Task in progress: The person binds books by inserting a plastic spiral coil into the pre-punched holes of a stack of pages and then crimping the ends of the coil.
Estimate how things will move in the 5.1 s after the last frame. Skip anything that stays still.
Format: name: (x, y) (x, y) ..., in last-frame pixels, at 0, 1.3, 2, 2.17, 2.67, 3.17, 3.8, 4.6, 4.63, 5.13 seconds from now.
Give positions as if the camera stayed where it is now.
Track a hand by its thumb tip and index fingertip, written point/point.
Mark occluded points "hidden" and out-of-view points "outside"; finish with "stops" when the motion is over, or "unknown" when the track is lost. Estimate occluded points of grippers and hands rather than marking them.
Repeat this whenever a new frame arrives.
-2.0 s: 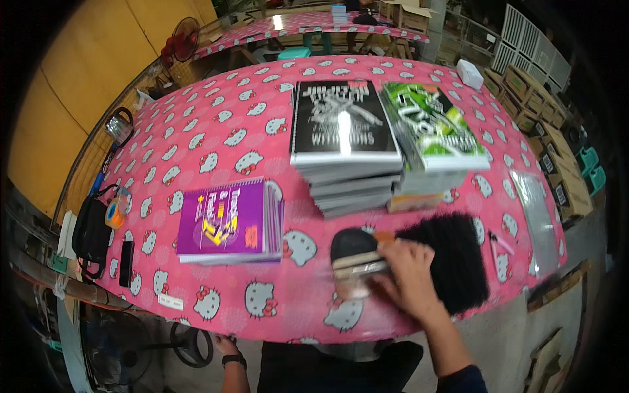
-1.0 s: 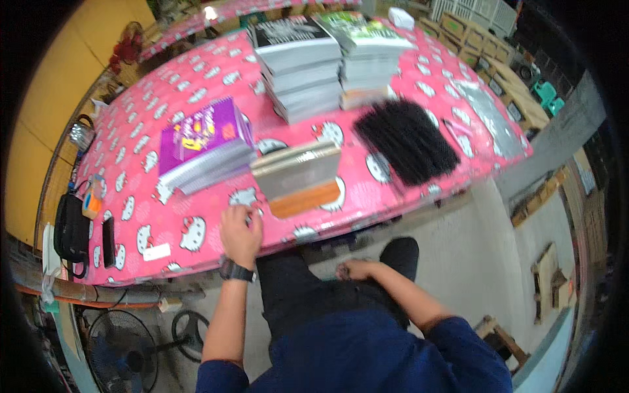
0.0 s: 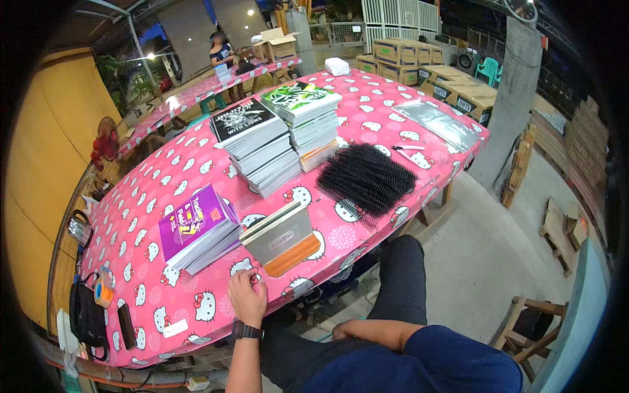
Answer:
wooden book-holding stand: (282, 241) (282, 241) (282, 241) (282, 241) (283, 244) (280, 249) (266, 259) (270, 253) (270, 253) (262, 263)
stack of purple books: (200, 233) (200, 233) (200, 233) (200, 233) (194, 227) (208, 195) (207, 183) stops
purple Track & Field book: (193, 222) (193, 222) (193, 222) (193, 222) (191, 215) (213, 187) (185, 206) (262, 202) (262, 202) (233, 244)
left hand: (259, 280)/(254, 274) (250, 293)/(229, 284) (247, 281)/(217, 272) (215, 283)/(177, 284) (213, 257)/(187, 259) (221, 236)/(201, 232) (170, 226)/(166, 226) (225, 232)/(218, 222) (226, 233)/(218, 223) (218, 282)/(208, 269)
right hand: (333, 344)/(343, 340) (330, 350)/(338, 351) (338, 327)/(335, 319) (337, 289)/(334, 286) (307, 241)/(300, 221) (308, 249)/(303, 228) (298, 259)/(292, 238) (311, 221)/(309, 216) (310, 221)/(309, 217) (298, 262)/(287, 230)

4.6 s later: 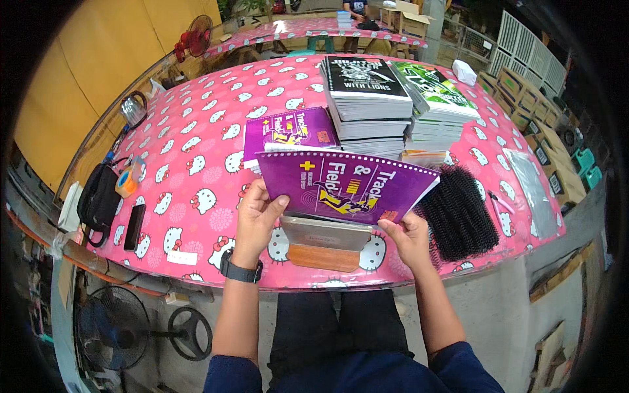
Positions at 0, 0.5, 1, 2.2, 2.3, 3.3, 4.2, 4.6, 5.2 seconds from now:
wooden book-holding stand: (324, 244) (310, 251) (273, 245) stops
purple Track & Field book: (344, 187) (291, 222) (297, 227) (285, 222) (284, 225) (283, 221) (275, 223) (265, 220) (280, 216)
black rubber pad: (313, 203) (313, 203) (313, 203) (313, 203) (313, 203) (313, 203) (356, 210) (355, 213) (375, 230)
black plastic spiral coil: hidden hidden (412, 219) (385, 230) (383, 231) (382, 250) (390, 261) (384, 253) (383, 256)
left hand: (285, 198)/(280, 183) (250, 241)/(244, 219) (241, 202)/(240, 189) (342, 237)/(342, 232) (341, 237)/(341, 234) (348, 252)/(350, 240) (342, 231)/(344, 224) (346, 245)/(348, 237) (349, 248)/(347, 238)
right hand: (379, 224)/(379, 218) (344, 259)/(350, 220) (405, 211)/(412, 200) (371, 234)/(364, 225) (369, 235)/(362, 228) (363, 231)/(351, 223) (355, 236)/(357, 215) (346, 240)/(342, 211) (405, 222)/(364, 229)

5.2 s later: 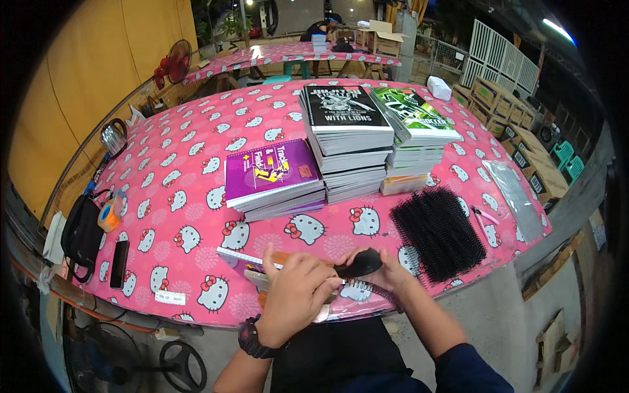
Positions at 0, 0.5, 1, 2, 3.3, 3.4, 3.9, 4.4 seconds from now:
purple Track & Field book: (267, 265) (281, 276) (262, 282) (263, 276) (288, 294) (294, 288) (296, 287) (280, 292)
black rubber pad: (361, 263) (354, 267) (325, 268) (309, 248) (303, 268) (300, 261) (285, 250) (310, 236)
black plastic spiral coil: (371, 289) (374, 286) (366, 296) (348, 275) (346, 299) (340, 291) (314, 284) (301, 277)
left hand: (337, 285)/(333, 275) (322, 283)/(306, 270) (303, 280)/(285, 264) (297, 279)/(260, 235) (252, 271)/(244, 251) (256, 273)/(249, 254) (261, 272)/(254, 253) (257, 269)/(255, 253)
right hand: (389, 252)/(349, 262) (379, 249)/(345, 258) (346, 254)/(336, 250) (306, 258)/(310, 249) (312, 268)/(297, 260) (301, 274)/(296, 263) (291, 259)/(283, 251) (316, 245)/(315, 231)

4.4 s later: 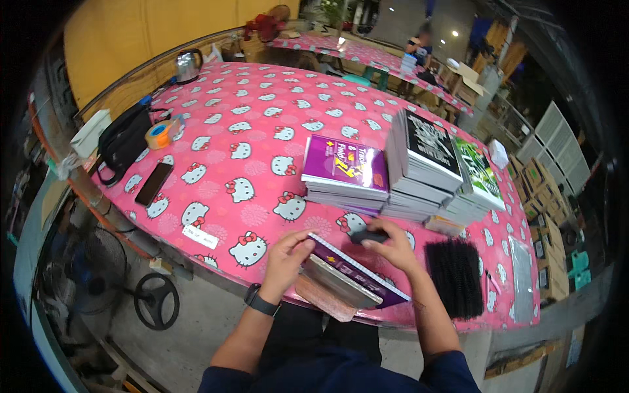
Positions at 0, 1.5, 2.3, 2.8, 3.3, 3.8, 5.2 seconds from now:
purple Track & Field book: (354, 271) (220, 211) (225, 201) stops
purple Track & Field book: (346, 163) (346, 163) (352, 164) (358, 201) (392, 248) (353, 256) (436, 243)
black rubber pad: (369, 236) (385, 247) stops
black plastic spiral coil: (360, 266) (201, 195) stops
left hand: (316, 243)/(318, 229) (188, 221)/(173, 217) (317, 161)/(309, 165) (288, 196)/(286, 180) (311, 240)/(311, 214) (279, 242)/(275, 214) outside
right hand: (370, 245)/(371, 233) (388, 269)/(395, 268) (391, 287)/(392, 278) (385, 280)/(398, 251) (389, 280)/(393, 272) (378, 285)/(381, 266) (416, 277)/(422, 269)

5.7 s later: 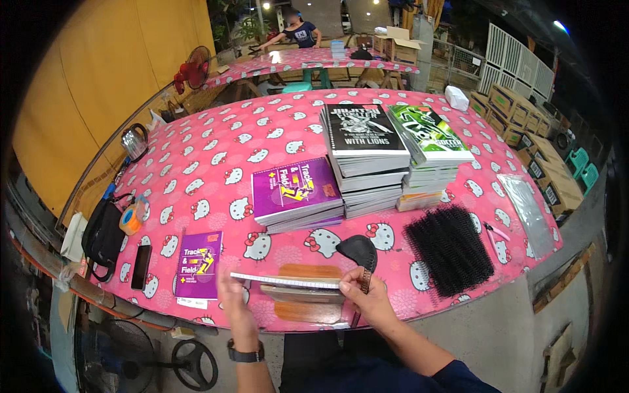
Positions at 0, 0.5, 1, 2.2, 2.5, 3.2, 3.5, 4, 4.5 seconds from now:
purple Track & Field book: (287, 282) (294, 280) (316, 275) (302, 275) (302, 275) (254, 279) (255, 277) (262, 296) (266, 300)
black rubber pad: (359, 251) (359, 251) (359, 251) (359, 251) (359, 251) (360, 263) (367, 262) (373, 263) (356, 250)
black plastic spiral coil: (363, 293) (378, 278) (360, 285) (361, 289) (362, 287) (376, 293) (377, 290) hidden hidden
left hand: (232, 282)/(220, 263) (244, 265)/(240, 253) (349, 292)/(335, 265) (340, 292)/(338, 284) (342, 291)/(338, 285) (349, 294)/(345, 284) (354, 291)/(351, 278) (346, 283)/(335, 265) (339, 278)/(321, 246)
right hand: (343, 284)/(341, 283) (374, 278)/(365, 274) (361, 288)/(355, 276) (357, 292)/(356, 286) (360, 296)/(351, 272) (364, 286)/(351, 255) (365, 285)/(358, 257) (381, 260)/(365, 258) (364, 247)/(351, 248)

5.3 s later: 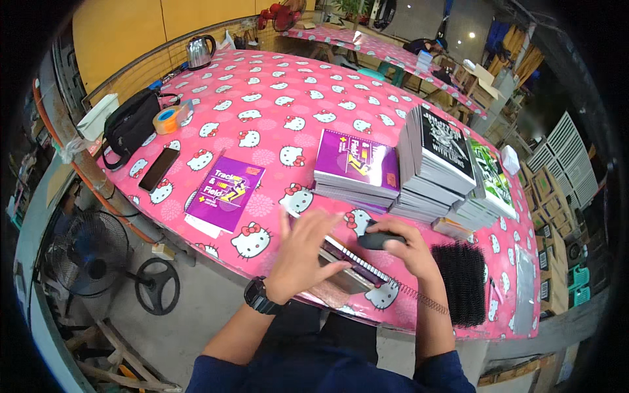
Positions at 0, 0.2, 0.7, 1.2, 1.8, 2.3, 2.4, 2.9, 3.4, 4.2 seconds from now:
purple Track & Field book: (339, 253) (331, 248) (338, 249) (340, 251) (338, 250) (388, 275) (395, 280) (390, 269) (376, 269) (221, 192)
black rubber pad: (379, 240) (376, 238) (366, 231) (356, 226) (335, 220) hidden hidden hidden hidden (380, 247)
black plastic spiral coil: (398, 284) (390, 288) (380, 273) (369, 263) (354, 249) (401, 250) (403, 252) (394, 261) (382, 248) (202, 181)
left hand: (341, 261)/(333, 212) (319, 243)/(278, 197) (305, 226)/(295, 201) (308, 224)/(299, 201) (305, 225)/(299, 203) (392, 257)/(397, 243) (394, 259)/(398, 247) (383, 263)/(385, 254) (379, 250)/(376, 241) (271, 180)/(259, 164)
right hand: (374, 253)/(366, 239) (371, 249)/(363, 233) (379, 239)/(356, 232) (353, 224)/(340, 221) (335, 227)/(338, 211) (395, 264)/(405, 243) (399, 264)/(409, 249) (390, 268)/(401, 255) (385, 267)/(399, 243) (374, 289)/(384, 259)

